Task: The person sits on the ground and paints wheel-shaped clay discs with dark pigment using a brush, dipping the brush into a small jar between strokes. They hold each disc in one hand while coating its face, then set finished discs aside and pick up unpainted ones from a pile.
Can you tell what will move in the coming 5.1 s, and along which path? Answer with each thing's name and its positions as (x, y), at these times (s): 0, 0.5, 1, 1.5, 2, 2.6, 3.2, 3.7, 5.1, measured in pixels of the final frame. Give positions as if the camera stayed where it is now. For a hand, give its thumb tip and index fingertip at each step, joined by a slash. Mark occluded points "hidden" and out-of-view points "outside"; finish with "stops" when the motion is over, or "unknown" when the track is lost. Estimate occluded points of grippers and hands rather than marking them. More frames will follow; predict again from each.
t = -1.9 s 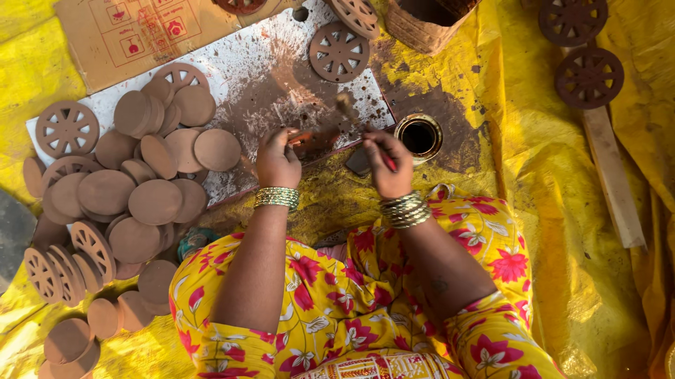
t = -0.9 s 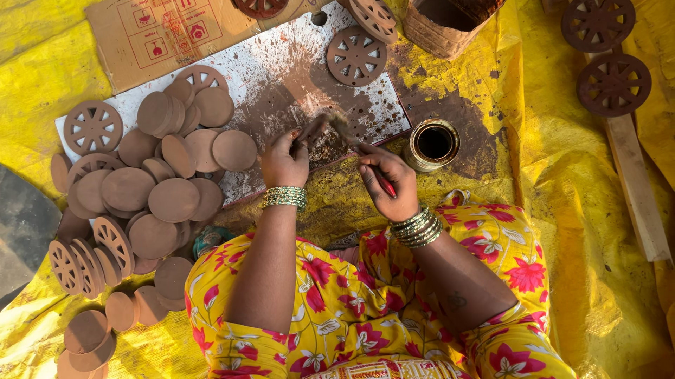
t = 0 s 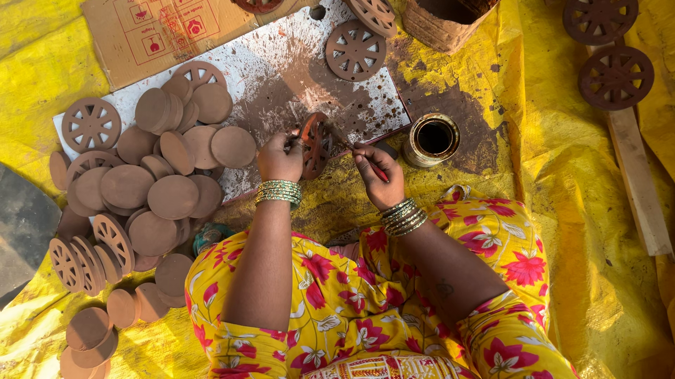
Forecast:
red-handled paintbrush: (358, 154) (367, 158) (368, 162) (373, 159) (361, 181) (368, 179) (371, 174) (378, 168) (368, 152)
spoked clay wheel disc: (314, 146) (311, 145) (319, 142) (322, 142) (318, 144) (319, 142) (321, 144) (324, 144) (330, 142)
left hand: (297, 143)/(293, 136) (292, 143)/(287, 137) (295, 142)/(286, 131) (302, 141)/(294, 134) (300, 146)/(293, 143) (301, 143)/(292, 139) (302, 144)/(293, 137) (306, 143)/(301, 136) (314, 146)/(312, 133)
right hand: (358, 159)/(356, 154) (372, 163)/(368, 159) (369, 169)/(365, 163) (376, 161)/(372, 157) (366, 183)/(361, 182) (373, 175)/(364, 174) (377, 172)/(369, 173) (387, 164)/(376, 161) (366, 165)/(363, 159)

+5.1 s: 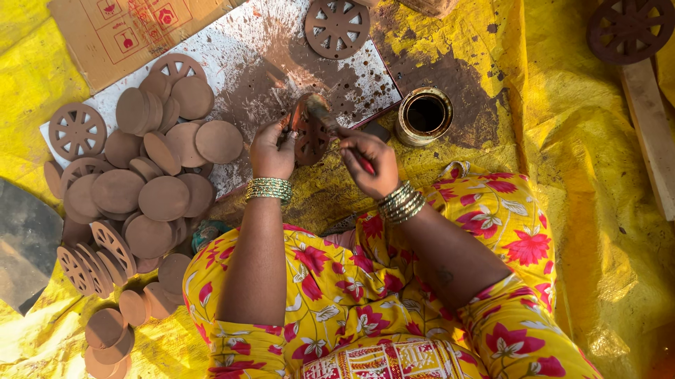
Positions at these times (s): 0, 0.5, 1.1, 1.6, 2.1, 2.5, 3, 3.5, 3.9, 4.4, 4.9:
red-handled paintbrush: (345, 138) (353, 142) (349, 155) (342, 147) (325, 229) (317, 271) (334, 253) (351, 203) (361, 179) (360, 176) (350, 170)
spoked clay wheel disc: (308, 130) (306, 131) (305, 133) (306, 131) (305, 157) (303, 199) (305, 215) (313, 191) (315, 181) (318, 155) (320, 148)
left hand: (291, 135)/(287, 121) (289, 138)/(282, 127) (289, 138)/(283, 130) (288, 130)/(289, 128) (289, 155)/(285, 151) (276, 194)/(276, 178) (296, 209)/(286, 175) (305, 185)/(307, 156) (302, 184)/(306, 156) (309, 162)/(298, 152) (311, 153)/(298, 136)
right hand: (345, 153)/(341, 146) (353, 147)/(352, 140) (348, 161)/(347, 156) (345, 162)/(341, 154) (332, 247)/(325, 242) (325, 282)/(320, 278) (340, 262)/(337, 258) (357, 207)/(353, 200) (374, 187)/(371, 178) (362, 186)/(360, 180) (354, 188)/(351, 182)

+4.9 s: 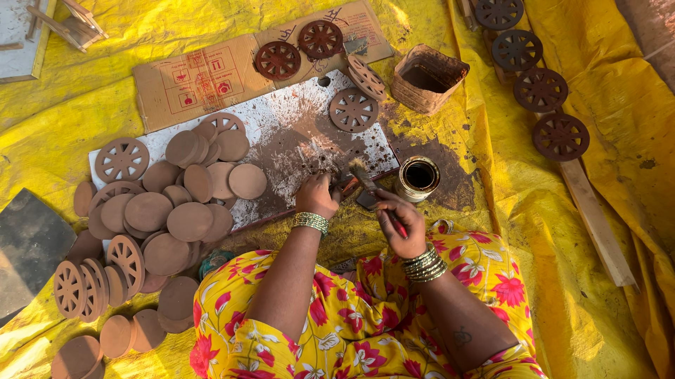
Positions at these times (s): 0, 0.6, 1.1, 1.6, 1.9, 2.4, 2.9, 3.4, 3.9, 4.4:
red-handled paintbrush: (380, 197) (378, 196) (368, 195) (369, 194) (365, 208) (377, 199) (383, 192) (379, 193) (397, 183) (369, 196)
spoked clay wheel disc: (344, 187) (339, 175) (339, 175) (336, 176) (332, 190) (342, 182) (335, 182) (333, 179) (303, 97) (249, 58)
left hand: (336, 191)/(327, 175) (329, 182)/(322, 167) (329, 181)/(321, 172) (329, 184)/(323, 174) (327, 198)/(318, 181) (335, 191)/(331, 178) (321, 184)/(317, 173) (321, 183)/(315, 173) (297, 102)/(288, 101) (252, 67)/(248, 67)
right hand: (381, 213)/(380, 207) (380, 210)/(380, 203) (371, 211)/(370, 204) (370, 208)/(368, 202) (366, 218)/(365, 212) (380, 213)/(378, 208) (386, 205)/(384, 197) (381, 199)/(380, 194) (398, 190)/(392, 185) (381, 200)/(374, 197)

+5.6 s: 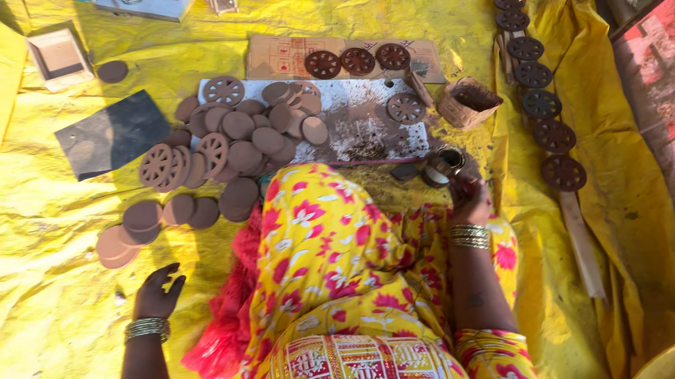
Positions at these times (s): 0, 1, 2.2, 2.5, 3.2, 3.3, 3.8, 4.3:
red-handled paintbrush: (456, 179) (463, 172) (454, 150) (454, 149) (448, 159) stops
spoked clay wheel disc: (213, 154) (213, 154) (192, 142) (227, 111) (345, 139) (350, 134) (352, 139) (350, 143)
left hand: (186, 275)/(179, 258) (242, 212)/(233, 203) (201, 136)/(195, 142) (253, 100)/(247, 100) (353, 141)/(346, 141) (354, 142)/(350, 143) (350, 140)/(347, 141) (347, 146)/(346, 146)
right hand: (487, 175)/(471, 173) (493, 167)/(479, 168) (453, 140)/(454, 139) (451, 137)/(452, 136) (444, 155)/(446, 154) stops

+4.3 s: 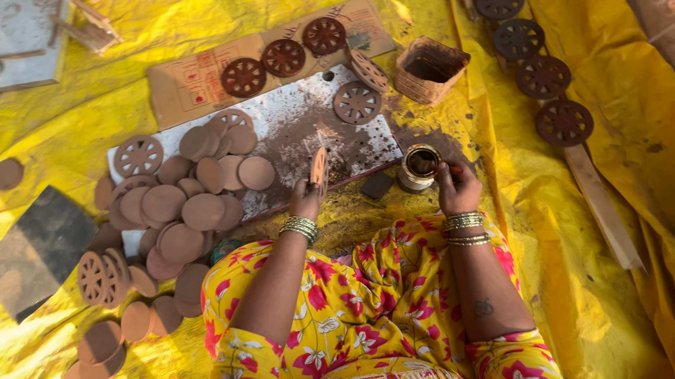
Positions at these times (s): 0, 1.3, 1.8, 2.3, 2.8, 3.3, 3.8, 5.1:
red-handled paintbrush: (442, 166) (442, 179) (442, 187) (436, 189) (435, 193) (437, 194) (421, 208) (445, 188)
spoked clay wheel disc: (319, 172) (323, 179) (318, 182) (317, 184) (316, 186) (315, 188) (314, 193) (318, 168)
right hand: (442, 163)/(441, 162) (445, 165)/(444, 163) (441, 181)/(443, 175) (434, 183)/(436, 177) (431, 187)/(433, 182) (430, 188)/(434, 183) (412, 202)/(420, 191) (444, 184)/(445, 181)

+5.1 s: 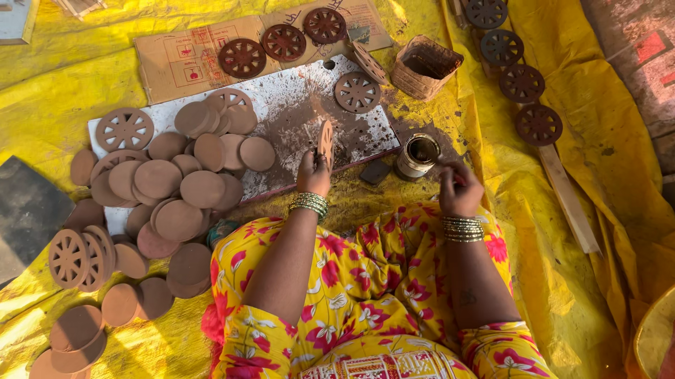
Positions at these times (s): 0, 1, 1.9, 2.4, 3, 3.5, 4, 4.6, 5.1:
red-handled paintbrush: (445, 168) (410, 120) (382, 152) (392, 138) (381, 152) (384, 142) (370, 153) (381, 141) (370, 154)
spoked clay wheel disc: (326, 146) (340, 137) (338, 140) (341, 142) (334, 142) (333, 139) (327, 140) (331, 144) (323, 149)
left hand: (324, 150)/(323, 150) (331, 145)/(323, 139) (332, 154)/(327, 146) (330, 150)/(324, 140) (329, 151)/(319, 140) (326, 149)/(318, 141) (319, 148)/(307, 140) (320, 151)/(310, 139) (324, 153)/(312, 142)
right hand: (445, 165)/(445, 162) (437, 124)/(424, 130) (387, 149)/(381, 146) (397, 140)/(389, 139) (385, 151)/(381, 151) (387, 148)/(382, 145) (375, 152)/(369, 150) (385, 143)/(378, 140) (376, 154)/(369, 151)

